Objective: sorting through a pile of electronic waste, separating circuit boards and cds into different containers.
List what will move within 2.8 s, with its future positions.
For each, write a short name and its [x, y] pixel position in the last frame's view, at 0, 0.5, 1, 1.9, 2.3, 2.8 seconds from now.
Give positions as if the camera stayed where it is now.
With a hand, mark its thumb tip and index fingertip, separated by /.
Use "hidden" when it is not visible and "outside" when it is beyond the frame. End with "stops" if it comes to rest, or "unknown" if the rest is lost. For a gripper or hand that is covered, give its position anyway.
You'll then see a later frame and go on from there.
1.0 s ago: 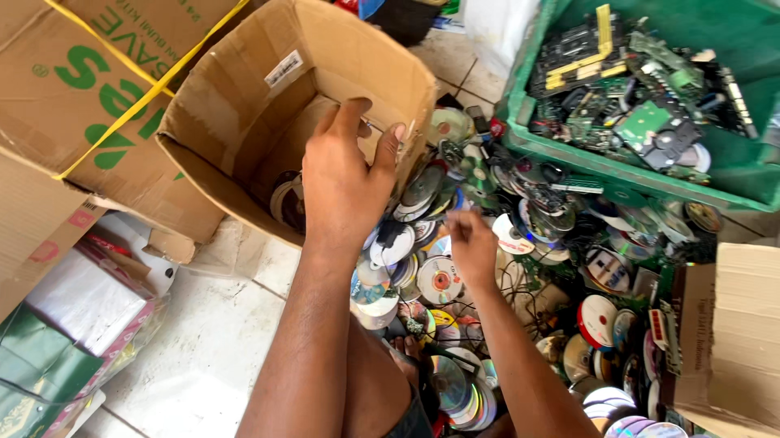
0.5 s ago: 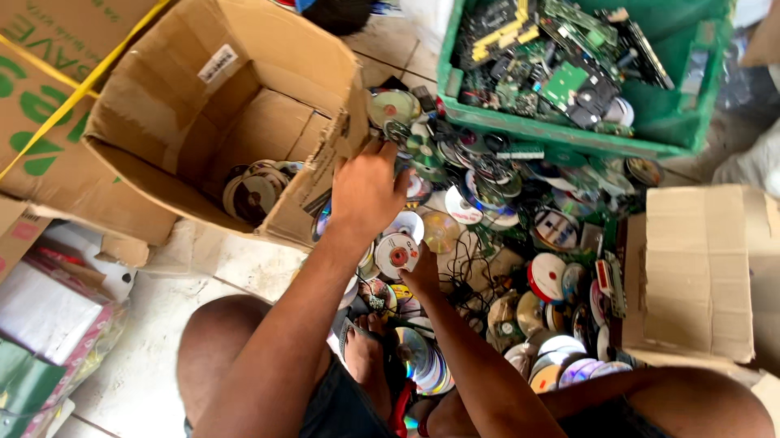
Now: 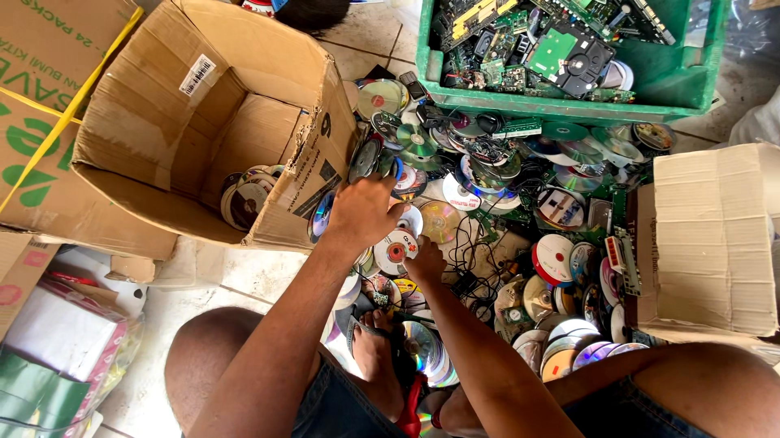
white CD-R disc stack with orange center: [395, 252] [396, 257] [401, 254] [461, 250] [477, 252] [475, 250]
left hand: [402, 208]/[393, 192] [401, 202]/[390, 188] [398, 202]/[389, 189] [446, 295]/[445, 198] [461, 296]/[451, 198] [460, 293]/[452, 196]
right hand: [406, 259]/[420, 238] [406, 259]/[417, 234] [410, 256]/[420, 245] [488, 234]/[483, 203] [502, 235]/[494, 204] [503, 233]/[495, 201]

